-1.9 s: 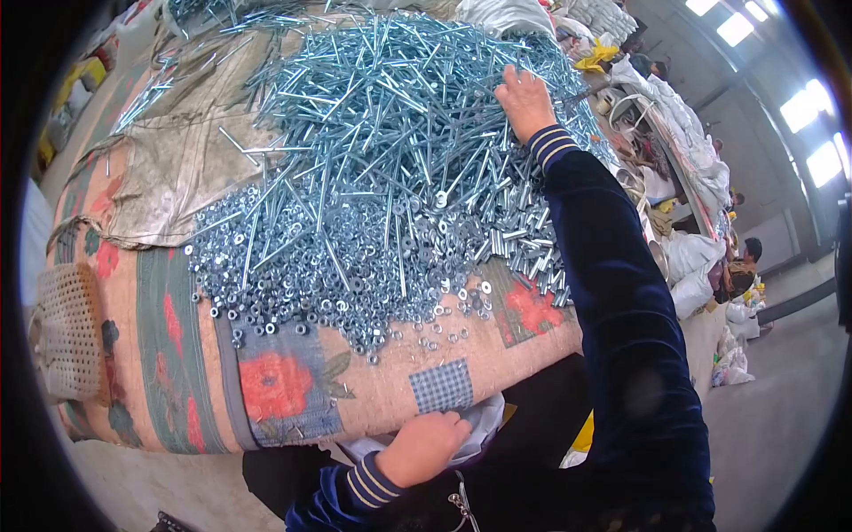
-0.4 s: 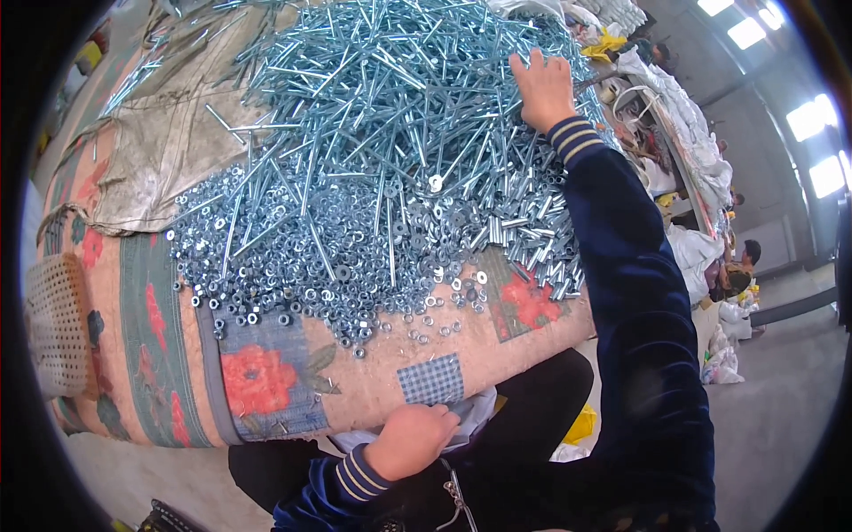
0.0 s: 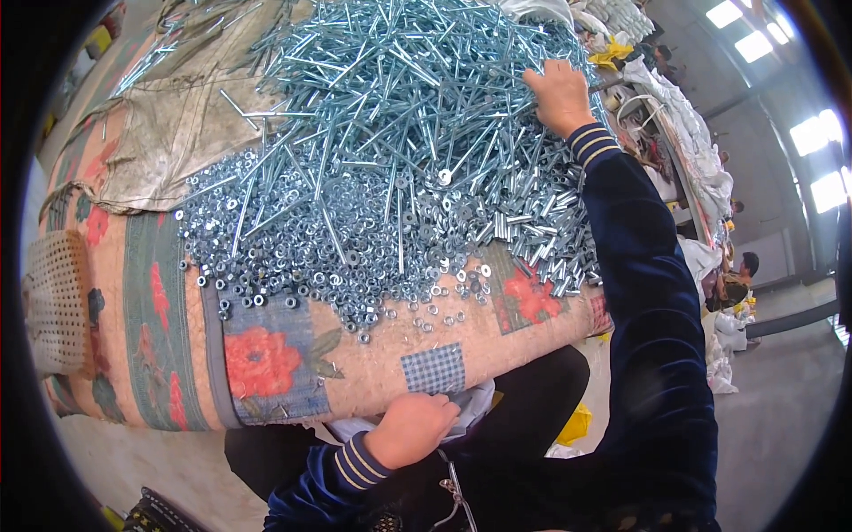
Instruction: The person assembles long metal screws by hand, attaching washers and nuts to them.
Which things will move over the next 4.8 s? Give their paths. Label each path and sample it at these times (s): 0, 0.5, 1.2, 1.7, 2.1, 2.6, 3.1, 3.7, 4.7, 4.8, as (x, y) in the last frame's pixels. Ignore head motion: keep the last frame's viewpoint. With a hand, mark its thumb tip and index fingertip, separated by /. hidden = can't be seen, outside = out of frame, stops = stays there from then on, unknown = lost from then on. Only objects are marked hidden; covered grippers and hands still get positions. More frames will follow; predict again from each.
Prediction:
bundle of long metal screws: hidden (540, 74) (516, 177) (471, 314) (470, 318) (487, 348) (495, 319) (461, 303) (500, 291) (487, 294)
left hand: (456, 422)/(444, 420) (458, 419)/(446, 417) (515, 292)/(532, 287) (476, 278)/(485, 278) (477, 295)/(486, 296) (511, 344)/(510, 348) (528, 327)/(514, 328) (487, 290)/(488, 281) (520, 317)/(515, 307) (517, 311)/(510, 299)
right hand: (542, 93)/(530, 77) (549, 86)/(541, 80) (548, 205)/(559, 191) (500, 361)/(507, 327) (537, 338)/(528, 326) (495, 282)/(478, 261) (529, 251)/(521, 233) (524, 325)/(535, 297) (554, 291)/(551, 281) (649, 276)/(646, 267)

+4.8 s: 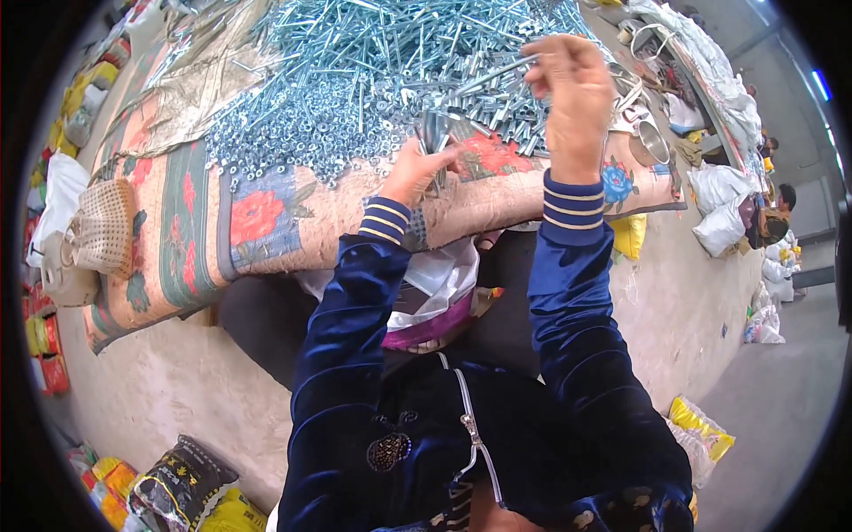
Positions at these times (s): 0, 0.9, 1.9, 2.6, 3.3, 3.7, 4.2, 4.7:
bundle of long metal screws: (433, 141) (455, 169) (368, 249) (365, 260) (372, 266) (327, 260) (318, 252) (313, 250)
long metal screw: hidden hidden hidden hidden (400, 260) (366, 244) (351, 226) (348, 225)
left hand: (462, 152)/(459, 147) (472, 181)/(452, 142) (395, 271)/(411, 271) (383, 286)/(394, 285) (382, 296)/(387, 292) (349, 268)/(359, 260) (343, 264)/(348, 256) (338, 261)/(344, 255)
right hand: (526, 55)/(526, 53) (453, 166)/(441, 150) (456, 141)/(446, 123) (412, 195)/(400, 188) (424, 226)/(416, 219) (369, 261)/(369, 253) (444, 141)/(445, 135) (445, 128)/(450, 124)

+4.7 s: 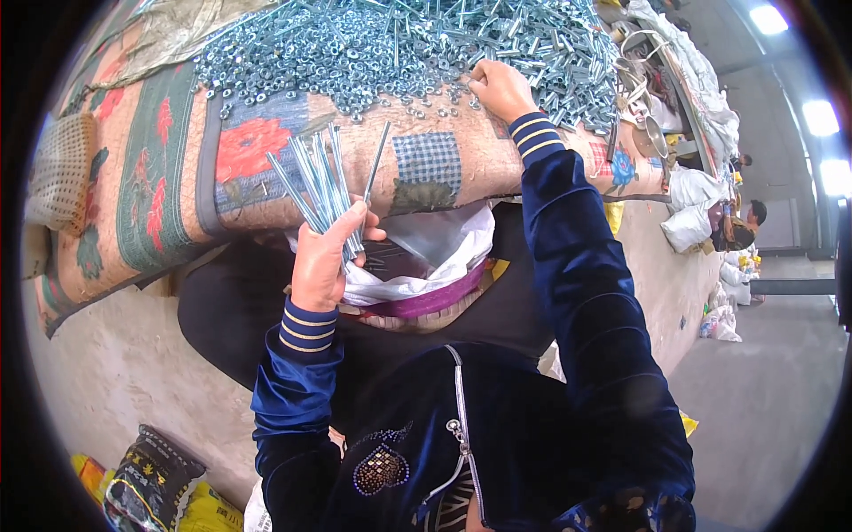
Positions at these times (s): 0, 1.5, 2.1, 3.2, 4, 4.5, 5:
bundle of long metal screws: (326, 193) (304, 199) (328, 204) (338, 202) (329, 199) (362, 191) (331, 200)
long metal screw: (375, 165) (362, 160) (391, 182) (417, 175) (403, 173) hidden hidden
small metal washer: (467, 78) (350, 202) (373, 212) (396, 196) hidden hidden hidden
small hex nut: hidden (377, 108) (411, 141) (407, 182) hidden hidden hidden
left hand: (359, 208)/(362, 203) (343, 209)/(342, 201) (365, 219)/(366, 212) (379, 222)/(382, 225) (366, 221)/(361, 240) (386, 215)/(384, 229) (364, 215)/(370, 217)
right hand: (472, 83)/(477, 81) (385, 106)/(386, 99) (417, 139)/(415, 124) (411, 154)/(400, 160) (387, 190)/(384, 179) (401, 171)/(398, 165) (511, 95)/(518, 89)

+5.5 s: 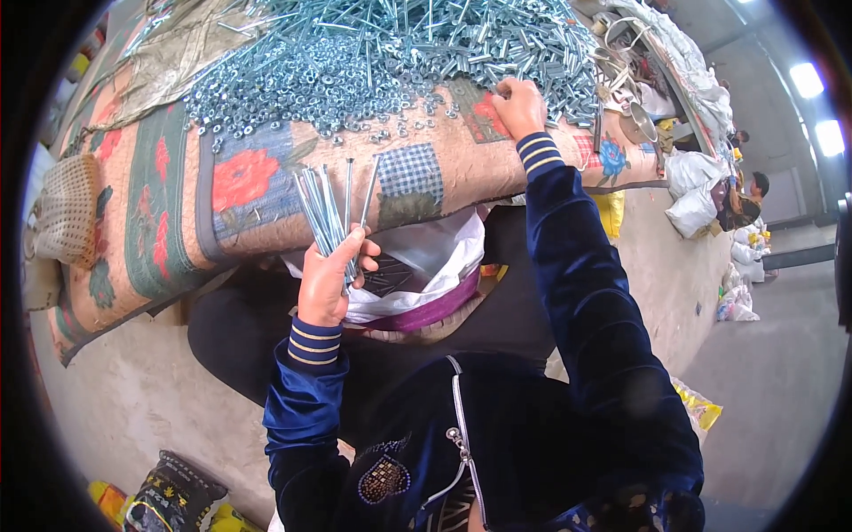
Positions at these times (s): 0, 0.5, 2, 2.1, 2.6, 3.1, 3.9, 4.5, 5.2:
long metal screw: (369, 194) (387, 200) (357, 192) (362, 193) (377, 198) (380, 196) (371, 190) (373, 194) (392, 184)
short metal sleeve: (495, 90) (419, 144) hidden hidden hidden hidden hidden hidden (365, 216)
small metal washer: hidden hidden hidden (440, 91) (410, 145) (393, 160) (374, 197) (362, 224) (371, 207)
small hex nut: hidden hidden hidden hidden hidden hidden hidden (387, 158) (380, 195)
right hand: (494, 96)/(501, 92) (429, 139)/(423, 130) (437, 99)/(439, 93) (439, 100)/(437, 94) (415, 149)/(411, 139) (402, 168)/(391, 153) (401, 148)/(389, 139) (390, 160)/(390, 149) (385, 177)/(379, 167)

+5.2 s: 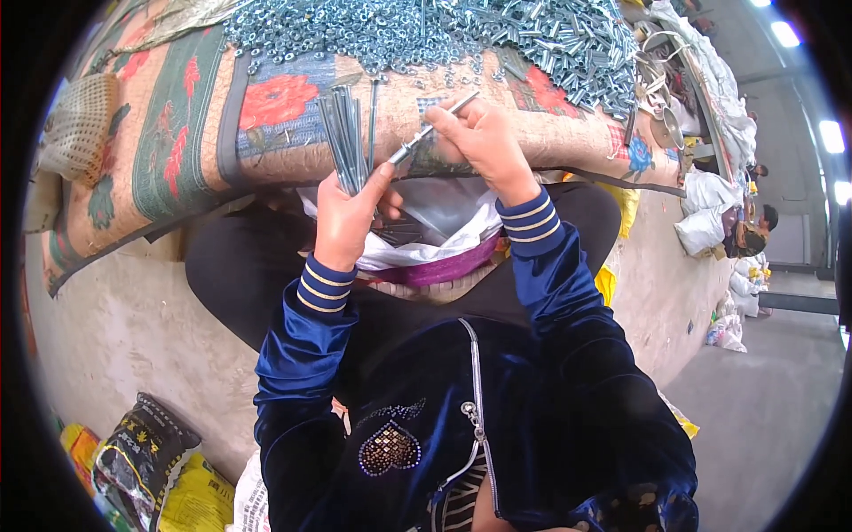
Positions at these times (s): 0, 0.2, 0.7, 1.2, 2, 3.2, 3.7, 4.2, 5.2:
bundle of long metal screws: (349, 144) (347, 142) (352, 144) (355, 144) (378, 163) (365, 158) (370, 157) (364, 158) (333, 147)
long metal screw: hidden hidden hidden hidden hidden (409, 140) (428, 144) (432, 145) (381, 139)
short metal sleeve: hidden hidden hidden hidden hidden (512, 66) (471, 91) (453, 115) (373, 185)
left hand: (389, 165)/(392, 169) (388, 167)/(389, 168) (389, 167)/(389, 166) (390, 169)/(389, 168) (405, 190)/(416, 194) (398, 182)/(405, 180) (404, 186)/(411, 191) (401, 185)/(409, 179) (367, 164)/(373, 162)
right hand: (429, 119)/(423, 110) (434, 109)/(428, 111) (436, 110)/(429, 107) (426, 126)/(416, 120) (430, 120)/(419, 101) (521, 70)/(520, 53) (483, 90)/(475, 87) (467, 114)/(459, 106) (492, 56)/(497, 55)

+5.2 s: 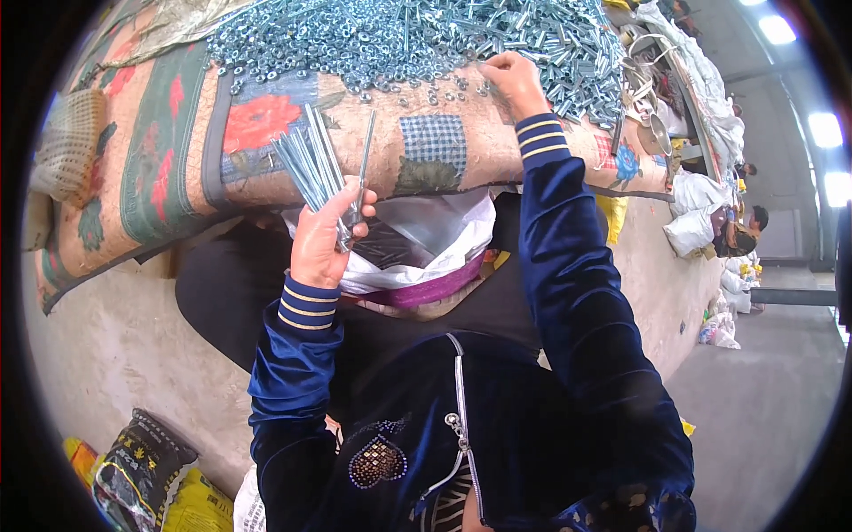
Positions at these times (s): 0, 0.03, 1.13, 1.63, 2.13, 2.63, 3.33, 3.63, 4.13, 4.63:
bundle of long metal screws: (317, 169) (318, 168) (330, 178) (305, 169) (331, 169) (332, 170) (334, 176) (326, 168) (334, 166) (334, 164)
long metal screw: (365, 160) (366, 158) (389, 165) (366, 147) (397, 167) (400, 170) (415, 147) stops
short metal sleeve: (358, 206) (358, 205) hidden hidden hidden hidden (388, 183) (381, 182) stops
small metal washer: (482, 65) (486, 66) (403, 126) (357, 177) (377, 193) (382, 196) hidden hidden hidden hidden
small hex nut: hidden hidden hidden (385, 82) (418, 135) (411, 153) (403, 159) (407, 156) (393, 164) (402, 157)
left hand: (351, 186)/(358, 183) (351, 186)/(358, 183) (369, 197)/(372, 194) (350, 187)/(352, 182) (371, 201)/(370, 195) (368, 196)/(372, 193) (373, 200)/(377, 207) (369, 199)/(372, 195) stops
right hand: (477, 69)/(482, 68) (479, 69)/(483, 67) (409, 134)/(403, 120) (392, 84)/(398, 76) (424, 142)/(414, 130) (410, 157)/(406, 155) (413, 141)/(397, 151) (408, 137)/(404, 137) (398, 151)/(404, 147) (413, 146)/(420, 132)

